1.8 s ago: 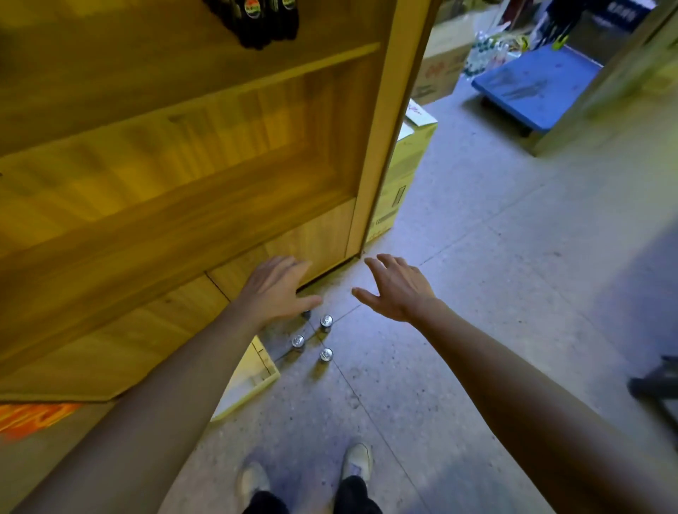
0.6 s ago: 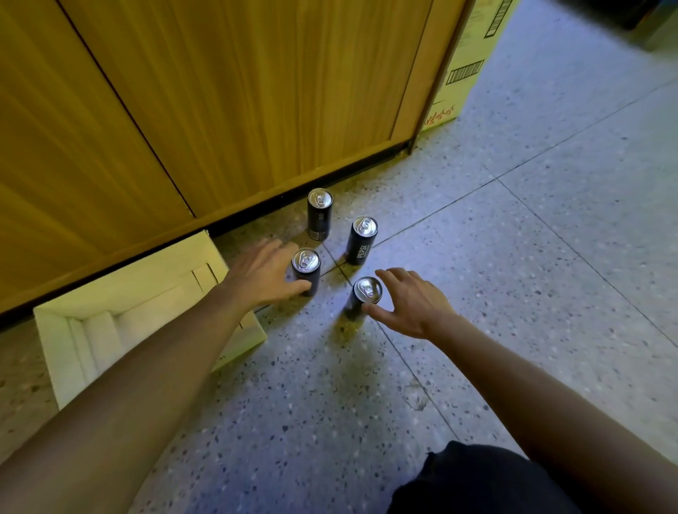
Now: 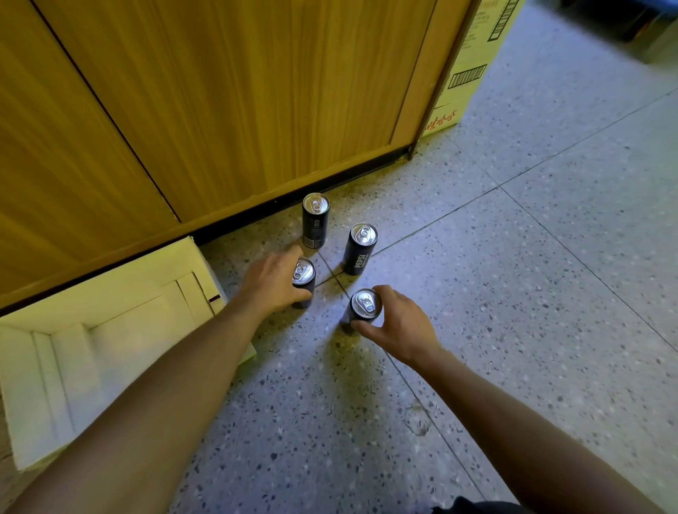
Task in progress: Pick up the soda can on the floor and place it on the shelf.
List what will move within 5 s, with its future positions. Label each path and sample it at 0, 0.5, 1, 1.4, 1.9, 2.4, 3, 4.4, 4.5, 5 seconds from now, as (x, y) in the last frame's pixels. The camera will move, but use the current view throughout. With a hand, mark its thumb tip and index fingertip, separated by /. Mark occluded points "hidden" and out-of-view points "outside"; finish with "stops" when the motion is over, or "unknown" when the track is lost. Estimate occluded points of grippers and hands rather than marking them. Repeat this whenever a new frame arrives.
black soda can: (303, 281) (294, 251) hidden hidden hidden hidden hidden hidden hidden hidden
black soda can: (361, 311) (367, 273) hidden hidden hidden hidden hidden hidden hidden hidden
left hand: (310, 301)/(302, 266) (294, 268)/(288, 228) unknown
right hand: (351, 322)/(371, 298) (355, 282)/(375, 253) unknown

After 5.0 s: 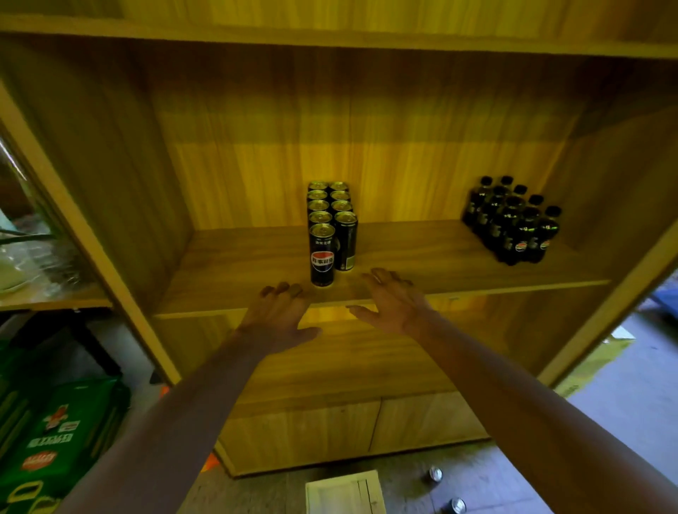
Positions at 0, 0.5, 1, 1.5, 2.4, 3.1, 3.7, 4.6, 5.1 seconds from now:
black soda can: (432, 476) (432, 476) (432, 476) (432, 476) (432, 476) (434, 475) (438, 479) (401, 368) (363, 321)
black soda can: (454, 507) (454, 507) (454, 507) (454, 507) (454, 507) (455, 508) (459, 499) (432, 367) (369, 281)
left hand: (319, 329)/(313, 292) (424, 370)/(415, 332) (539, 428)/(520, 402) (472, 479)/(461, 458) (423, 498)/(419, 479) (438, 488)/(431, 472) (444, 490)/(438, 471) (419, 375)/(398, 357) unknown
right hand: (353, 307)/(361, 273) (449, 374)/(459, 336) (578, 440)/(590, 425) (500, 499)/(512, 489) outside/(472, 512) (450, 510)/(462, 506) (455, 498)/(463, 493) (431, 370)/(436, 355) (360, 279)/(375, 267)

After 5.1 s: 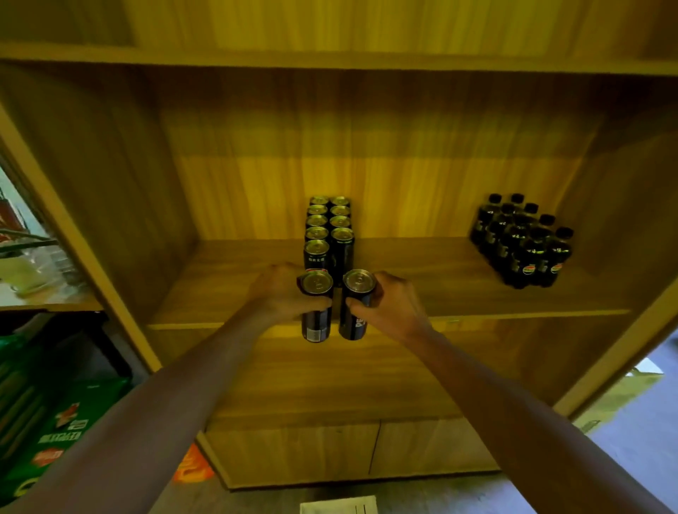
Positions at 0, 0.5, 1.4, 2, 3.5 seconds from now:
black soda can: (350, 345) (313, 293) (316, 286) stops
black soda can: (356, 304) (344, 288) (345, 275) (343, 270) (343, 270)
right hand: (347, 301)/(364, 290) (337, 287)/(347, 278) (335, 271)/(343, 261) (333, 266)/(343, 254) (336, 260)/(351, 255)

